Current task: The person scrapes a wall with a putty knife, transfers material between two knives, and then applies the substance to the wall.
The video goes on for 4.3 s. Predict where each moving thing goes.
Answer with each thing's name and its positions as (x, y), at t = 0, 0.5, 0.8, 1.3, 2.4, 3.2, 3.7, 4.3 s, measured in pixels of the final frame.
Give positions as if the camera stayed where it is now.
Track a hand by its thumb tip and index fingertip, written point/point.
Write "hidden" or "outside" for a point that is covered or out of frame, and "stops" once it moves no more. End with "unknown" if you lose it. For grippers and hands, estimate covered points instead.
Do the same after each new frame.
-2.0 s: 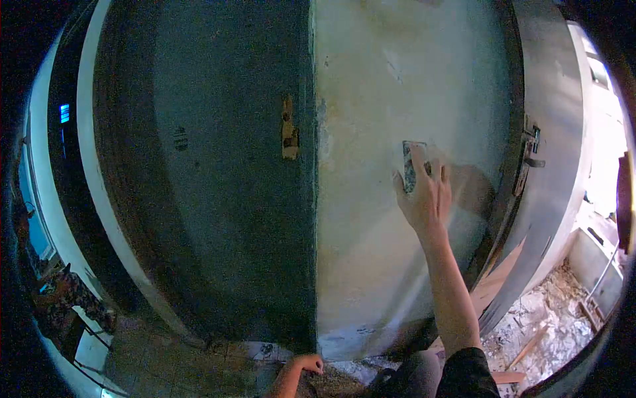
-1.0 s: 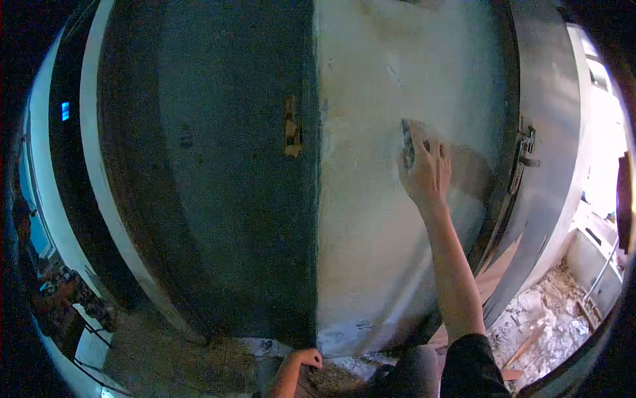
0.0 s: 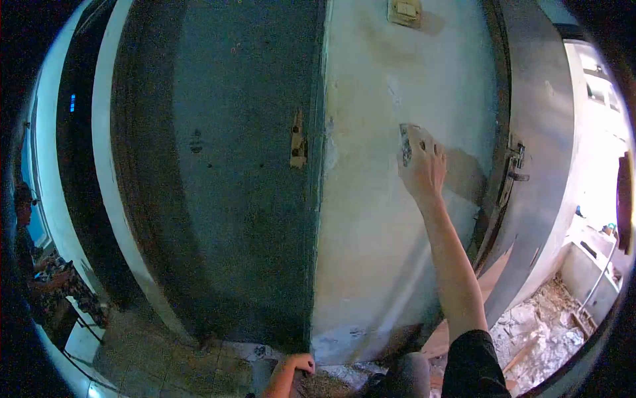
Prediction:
putty-smeared flat scraper blade: (409, 142) (409, 139) (410, 135) (409, 150) (403, 135) (402, 116) (401, 108) (407, 122)
right hand: (408, 153)/(413, 130) (409, 144)/(411, 118) (410, 138)/(411, 115) (411, 161)/(411, 136) (414, 152)/(408, 124) (413, 129)/(406, 103) (413, 120)/(405, 96) (418, 130)/(409, 109)

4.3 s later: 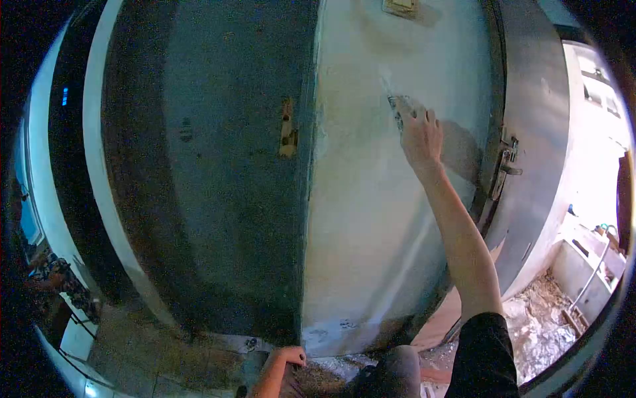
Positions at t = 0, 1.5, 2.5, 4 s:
putty-smeared flat scraper blade: (399, 111) hidden (337, 333) (394, 139)
left hand: (304, 367)/(303, 364) (310, 354)/(305, 353) (305, 359)/(302, 359) (301, 364)/(300, 363)
right hand: (410, 120)/(401, 98) (337, 349)/(335, 349) (346, 344)/(335, 330) (395, 149)/(393, 130)

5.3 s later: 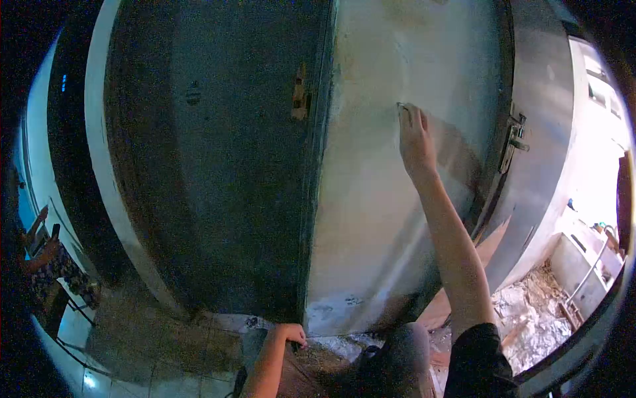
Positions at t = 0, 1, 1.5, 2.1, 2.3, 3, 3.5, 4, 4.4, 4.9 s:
putty-smeared flat scraper blade: (404, 113) (411, 102) (411, 99) (413, 76) (413, 98) (412, 72) (388, 251) (352, 331) (350, 332) (347, 333)
dark rectangular scraper blade: hidden hidden hidden hidden hidden hidden hidden (305, 329) (328, 190) (394, 30)
left hand: (305, 347)/(302, 346) (306, 347)/(303, 347) (308, 347)/(307, 347) (307, 345)/(305, 343) (309, 345)/(306, 345) (310, 344)/(309, 343) (305, 345)/(304, 344) (308, 336)/(312, 333) (333, 200)/(335, 195) (400, 29)/(390, 17)
right hand: (407, 125)/(403, 109) (408, 114)/(409, 98) (411, 111)/(410, 95) (413, 88)/(410, 74) (418, 105)/(413, 89) (416, 82)/(409, 63) (385, 262)/(383, 249) (355, 337)/(350, 331) (348, 338)/(339, 333) (353, 338)/(347, 335)

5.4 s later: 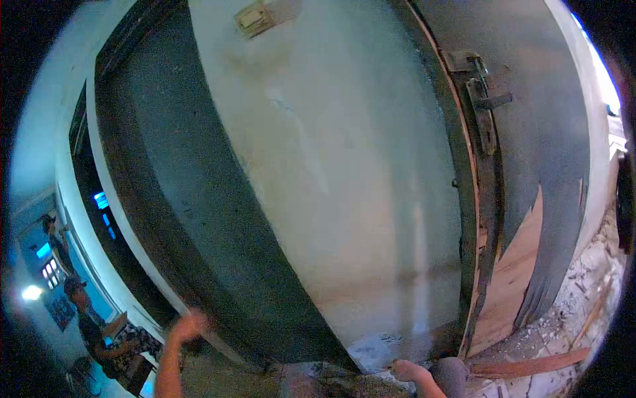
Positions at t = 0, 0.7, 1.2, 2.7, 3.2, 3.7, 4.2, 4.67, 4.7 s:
putty-smeared flat scraper blade: (393, 368) (398, 362) (400, 359) (318, 184) (306, 159) (299, 160) (296, 163) stops
dark rectangular scraper blade: (238, 242) (250, 343) (291, 353) (294, 348) (294, 345) (294, 346) (290, 348) stops
left hand: (205, 323)/(204, 320) (241, 342)/(246, 337) (277, 348)/(288, 347) stops
right hand: (394, 373)/(389, 369) (397, 366)/(392, 362) (399, 362)/(396, 358) (331, 200)/(315, 183) (314, 174)/(302, 158) (306, 172)/(293, 156) (307, 173)/(290, 156) (311, 176)/(294, 158) (311, 178)/(293, 160)

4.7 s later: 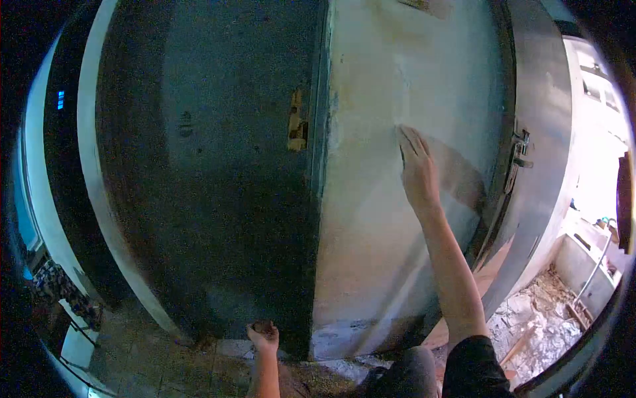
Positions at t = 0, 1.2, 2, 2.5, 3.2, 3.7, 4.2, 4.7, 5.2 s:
putty-smeared flat scraper blade: (406, 139) (407, 107) (409, 131) (418, 116) (381, 293) (352, 354) (359, 357) (416, 193) (410, 115)
left hand: (249, 324)/(261, 322) (248, 325)/(259, 324) (242, 329)/(254, 325) (247, 322)/(259, 319) (239, 316)/(249, 314) (260, 313)/(266, 313) (255, 314)/(263, 316) (250, 317)/(259, 318) (247, 319)/(257, 317)
right hand: (411, 155)/(404, 133) (409, 116)/(400, 99) (413, 138)/(407, 122) (421, 119)/(414, 105) (384, 305)/(376, 291) (355, 360)/(349, 354) (359, 362)/(350, 358) (422, 211)/(412, 184) (416, 127)/(408, 109)

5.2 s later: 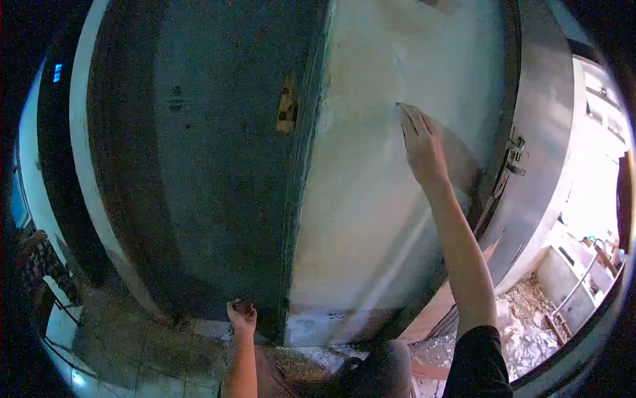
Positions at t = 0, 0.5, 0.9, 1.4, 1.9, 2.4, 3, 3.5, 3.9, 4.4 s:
putty-smeared flat scraper blade: (405, 116) (404, 121) (409, 133) hidden hidden hidden hidden hidden (325, 316) (418, 142)
dark rectangular scraper blade: (242, 307) (246, 305) (246, 307) (259, 317) (258, 311) (260, 309) (264, 308) (269, 311) (274, 327) (270, 331)
left hand: (229, 302)/(239, 301) (233, 301)/(242, 300) (257, 307)/(250, 305) (267, 316)/(265, 315) (264, 311)/(263, 312) (268, 311)/(265, 310) (269, 312)/(266, 311) (273, 313)/(269, 312) (282, 330)/(279, 326) (278, 338)/(273, 335)
right hand: (410, 130)/(404, 111) (409, 132)/(402, 112) (386, 173)/(383, 153) (267, 330)/(255, 325) (268, 343)/(256, 341) (280, 341)/(269, 339) (282, 336)/(272, 336) (294, 347)/(284, 347) (335, 323)/(320, 311) (421, 157)/(418, 137)

